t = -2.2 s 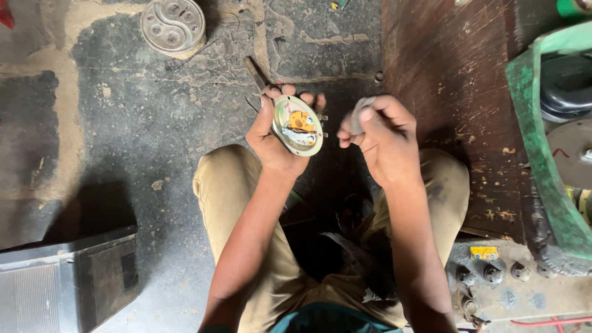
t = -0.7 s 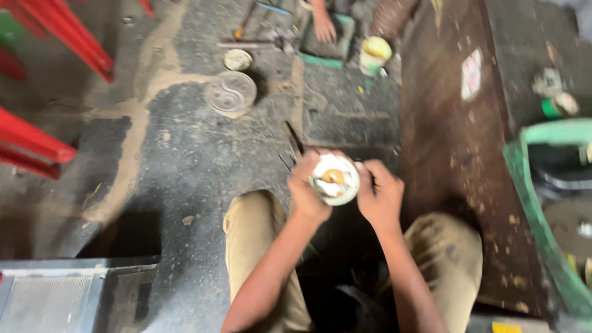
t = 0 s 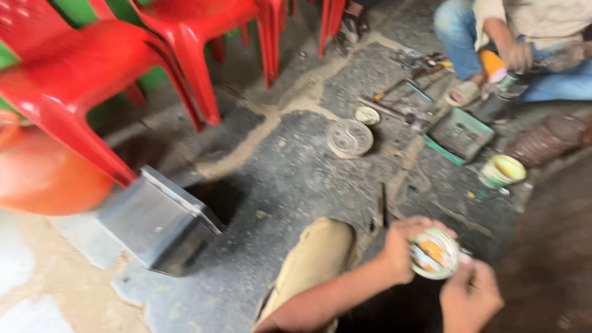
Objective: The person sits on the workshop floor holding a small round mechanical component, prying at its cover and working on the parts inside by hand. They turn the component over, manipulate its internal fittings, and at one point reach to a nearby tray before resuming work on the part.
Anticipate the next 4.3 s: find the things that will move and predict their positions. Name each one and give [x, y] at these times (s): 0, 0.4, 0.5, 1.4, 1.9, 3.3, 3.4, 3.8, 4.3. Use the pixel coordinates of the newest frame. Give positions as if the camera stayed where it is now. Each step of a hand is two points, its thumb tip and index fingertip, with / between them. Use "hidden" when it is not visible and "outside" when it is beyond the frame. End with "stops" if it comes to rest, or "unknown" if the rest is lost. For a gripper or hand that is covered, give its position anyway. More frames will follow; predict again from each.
round metal horn housing: [433, 253] [433, 254] [428, 244] [422, 243] [426, 249] [428, 257] [424, 250] [425, 242] [421, 240]
left hand: [423, 219]/[439, 226] [426, 226]/[434, 225] [423, 224]/[426, 221] [417, 216]/[429, 219] [418, 219]/[430, 223] [419, 226]/[428, 231] [419, 224]/[428, 226] [418, 216]/[432, 222] [412, 213]/[424, 214]
right hand: [461, 256]/[459, 258] [461, 258]/[456, 269] [451, 258]/[449, 262] [451, 254]/[450, 261] [456, 256]/[451, 265] [458, 257]/[455, 268] [456, 255]/[455, 267] [452, 259]/[451, 266] [443, 261]/[439, 265]

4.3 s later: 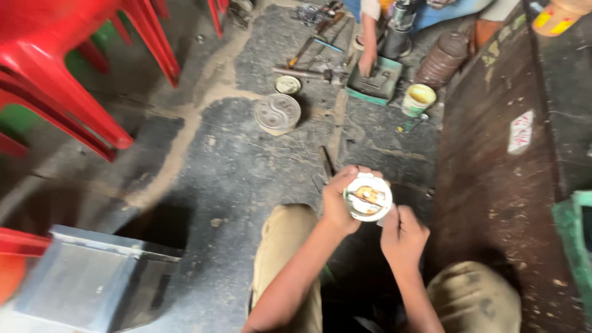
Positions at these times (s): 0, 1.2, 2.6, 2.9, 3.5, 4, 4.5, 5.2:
round metal horn housing: [368, 197] [376, 204] [382, 209] [381, 209] [385, 209] [382, 206] stops
left hand: [353, 174]/[363, 172] [363, 181]/[374, 181] [366, 184]/[369, 184] [372, 186]/[373, 182] [376, 187]/[378, 181] [375, 186]/[375, 183] [373, 181]/[375, 181] [371, 186]/[372, 185]
right hand: [391, 208]/[389, 213] [403, 200]/[405, 213] [412, 202]/[411, 210] [407, 200]/[405, 212] [409, 199]/[408, 216] [407, 200]/[406, 210] [406, 199]/[404, 208] [405, 199]/[404, 215]

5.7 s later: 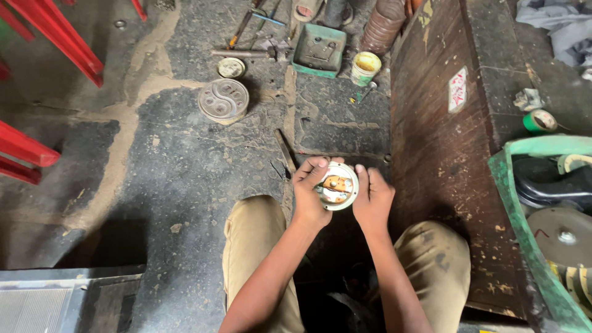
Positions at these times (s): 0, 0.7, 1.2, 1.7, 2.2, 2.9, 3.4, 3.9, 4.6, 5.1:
round metal horn housing: [336, 186] [328, 179] [337, 178] [342, 183] [336, 177] [343, 177] [334, 188] [326, 184] stops
left hand: [322, 160]/[325, 160] [315, 157]/[315, 153] [326, 157]/[328, 155] [330, 158]/[333, 157] [323, 157]/[323, 155] [333, 157]/[333, 153] [320, 166]/[321, 163] [314, 162]/[318, 163] [304, 159]/[312, 159] [294, 157]/[316, 158]
right hand: [357, 173]/[359, 188] [346, 170]/[348, 180] [360, 167]/[360, 180] [363, 167]/[359, 177] [357, 172]/[356, 182] [366, 173]/[366, 182] [357, 178]/[358, 190] [353, 183]/[356, 193] [369, 176]/[367, 184] [353, 189]/[352, 183]

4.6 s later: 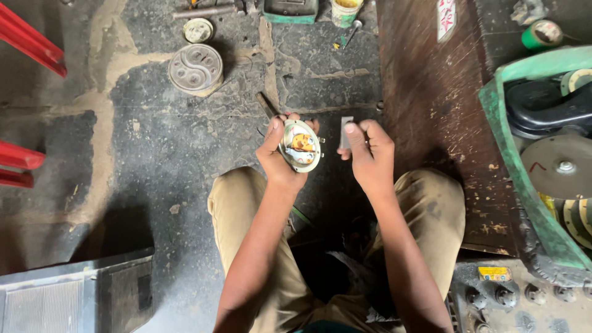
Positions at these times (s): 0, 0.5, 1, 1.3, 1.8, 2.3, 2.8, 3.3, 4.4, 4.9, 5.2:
round metal horn housing: [300, 146] [300, 142] [309, 134] [301, 130] [302, 138] [299, 136] [300, 136] [296, 136] [292, 139] [290, 139] [279, 139]
small grey sandpaper piece: [346, 132] [334, 137] [330, 142] [334, 141] [329, 137] [321, 146] [325, 145] [324, 135] [320, 135] [322, 136] [330, 144]
left hand: [275, 119]/[285, 118] [263, 119]/[288, 116] [275, 116]/[303, 106] [278, 123]/[280, 108] [287, 128]/[285, 119] [287, 125]/[284, 119] [285, 122]/[286, 116] [279, 121]/[280, 116] [271, 124]/[273, 117] [267, 127]/[275, 116] [256, 130]/[261, 118]
right hand: [349, 126]/[349, 136] [334, 144]/[332, 138] [337, 146]/[341, 139] [336, 141]/[336, 146] [331, 137]/[335, 150] [327, 138]/[333, 154] [328, 141]/[330, 152] [327, 135]/[329, 151] [321, 140]/[317, 154] [326, 140]/[317, 153] [330, 145]/[322, 158]

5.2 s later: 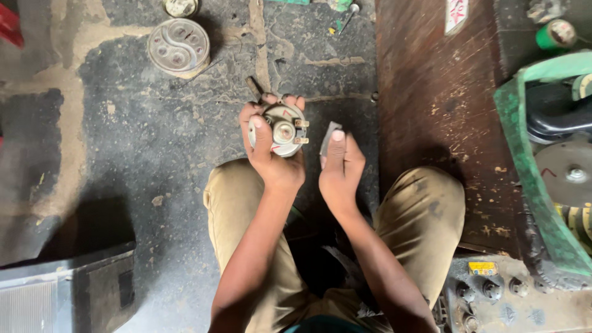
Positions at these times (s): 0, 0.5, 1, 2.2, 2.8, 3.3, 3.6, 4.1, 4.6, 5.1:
round metal horn housing: [280, 130] [287, 135] [297, 136] [305, 128] [309, 129] [307, 131] [306, 130] [307, 130] [298, 122] [301, 122]
small grey sandpaper piece: [330, 136] [335, 136] [329, 134] [334, 121] [339, 124] [338, 124] [335, 129] [336, 117] [323, 119] [326, 120]
left hand: [257, 121]/[261, 107] [275, 126]/[274, 115] [286, 127]/[286, 115] [293, 111]/[297, 99] [300, 113]/[306, 101] [295, 114]/[302, 102] [295, 113]/[300, 102] [291, 111]/[295, 100] stops
right hand: [331, 137]/[321, 151] [340, 133]/[338, 151] [334, 130]/[334, 146] [335, 125]/[337, 136] [342, 125]/[340, 128] [339, 127]/[340, 139] [336, 130]/[337, 143] [333, 125]/[331, 136] [326, 121]/[326, 135] [326, 122]/[324, 134]

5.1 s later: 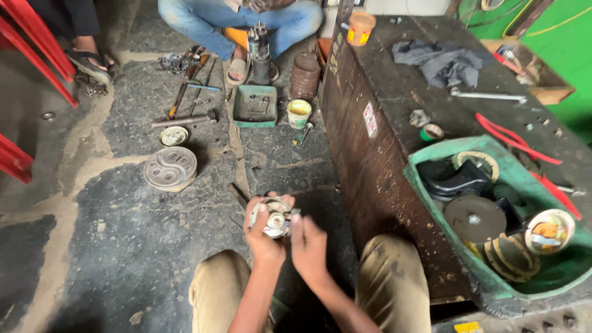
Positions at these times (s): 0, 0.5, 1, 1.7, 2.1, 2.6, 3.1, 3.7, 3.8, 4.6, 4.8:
round metal horn housing: [274, 217] [281, 225] [276, 227] [272, 231] [263, 228] [270, 230] [263, 229] [262, 228] [265, 228] [261, 225] [260, 223]
small grey sandpaper piece: [295, 214] [302, 205] [299, 209] [296, 217] [285, 229] [304, 208] [292, 224] [293, 228] [291, 229] [287, 232] [289, 222]
left hand: [264, 207]/[266, 201] [271, 213]/[271, 205] [263, 215]/[267, 204] [257, 220]/[258, 209] [248, 218]/[252, 210] [252, 219]/[257, 209] [243, 213]/[251, 205] [246, 213]/[251, 203] [248, 214]/[253, 204] [257, 214]/[253, 205] [246, 210]/[248, 202]
right hand: [295, 215]/[296, 225] [301, 211]/[294, 217] [304, 209]/[303, 221] [296, 221]/[291, 224] [289, 224]/[292, 240] [302, 209]/[305, 222] [296, 224]/[294, 214] [300, 231]/[297, 221] [299, 230]/[296, 224] [288, 234]/[292, 221] [295, 228]/[293, 213]

